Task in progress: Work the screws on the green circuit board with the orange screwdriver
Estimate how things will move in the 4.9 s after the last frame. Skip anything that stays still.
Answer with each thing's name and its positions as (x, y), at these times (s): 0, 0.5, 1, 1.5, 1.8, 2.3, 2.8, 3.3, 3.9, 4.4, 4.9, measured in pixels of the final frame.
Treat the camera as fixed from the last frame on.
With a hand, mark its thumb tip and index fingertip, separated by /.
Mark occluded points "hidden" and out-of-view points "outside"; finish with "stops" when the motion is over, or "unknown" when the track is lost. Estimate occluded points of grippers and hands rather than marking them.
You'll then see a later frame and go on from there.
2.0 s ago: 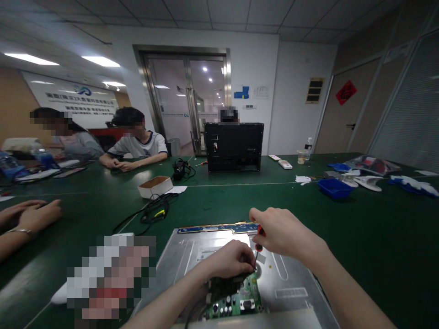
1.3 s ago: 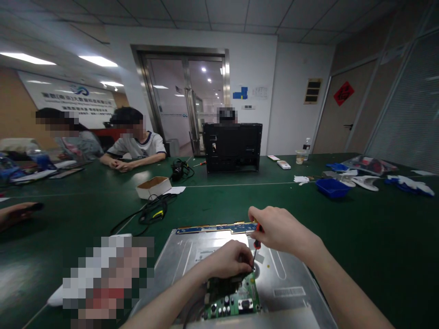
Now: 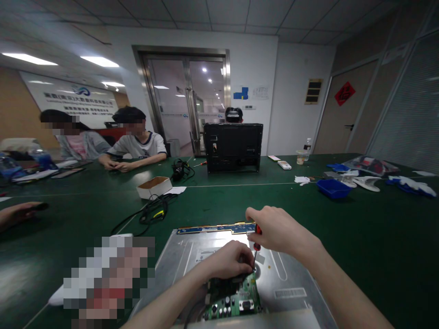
right hand: (252, 236)/(250, 226) (255, 236)/(248, 226) (258, 241)/(248, 231) (258, 247)/(248, 231) (258, 241)/(249, 227) (259, 244)/(246, 230) (259, 248)/(248, 232) (254, 246)/(247, 230) (254, 242)/(250, 229) (254, 239)/(249, 226) (256, 242)/(245, 228)

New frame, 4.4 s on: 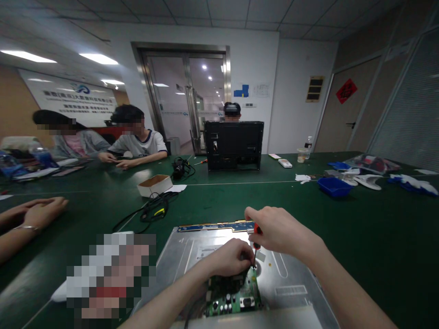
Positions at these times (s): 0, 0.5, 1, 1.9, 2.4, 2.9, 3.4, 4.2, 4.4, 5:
right hand: (255, 237)/(249, 225) (257, 240)/(246, 227) (259, 246)/(249, 230) (250, 238)/(249, 227) (256, 238)/(248, 227) (251, 237)/(248, 229) (248, 234)/(255, 227) (245, 233)/(254, 232) (255, 237)/(248, 229) (251, 233)/(253, 230)

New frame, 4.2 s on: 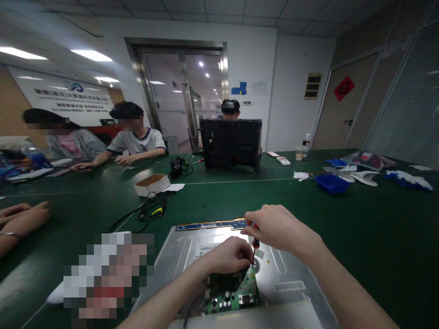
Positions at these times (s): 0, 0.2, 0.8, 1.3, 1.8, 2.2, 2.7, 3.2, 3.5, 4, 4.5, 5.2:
right hand: (243, 231)/(252, 230) (253, 235)/(247, 227) (249, 230)/(251, 228) (248, 233)/(255, 228) (250, 241)/(254, 230) (258, 245)/(249, 230) (247, 231)/(253, 224) (255, 244)/(247, 232) (242, 231)/(253, 233) (248, 240)/(248, 226) (256, 237)/(248, 227) (255, 240)/(247, 228)

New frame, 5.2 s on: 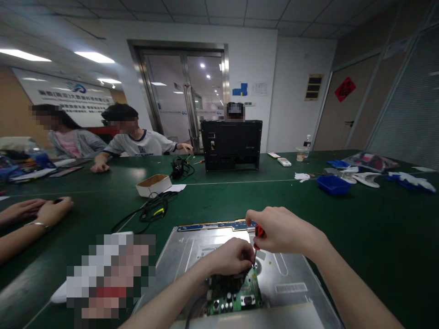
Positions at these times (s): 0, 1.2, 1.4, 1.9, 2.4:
right hand: (257, 241)/(248, 229) (256, 235)/(252, 230) (259, 243)/(251, 230) (257, 238)/(251, 231) (251, 233)/(252, 232)

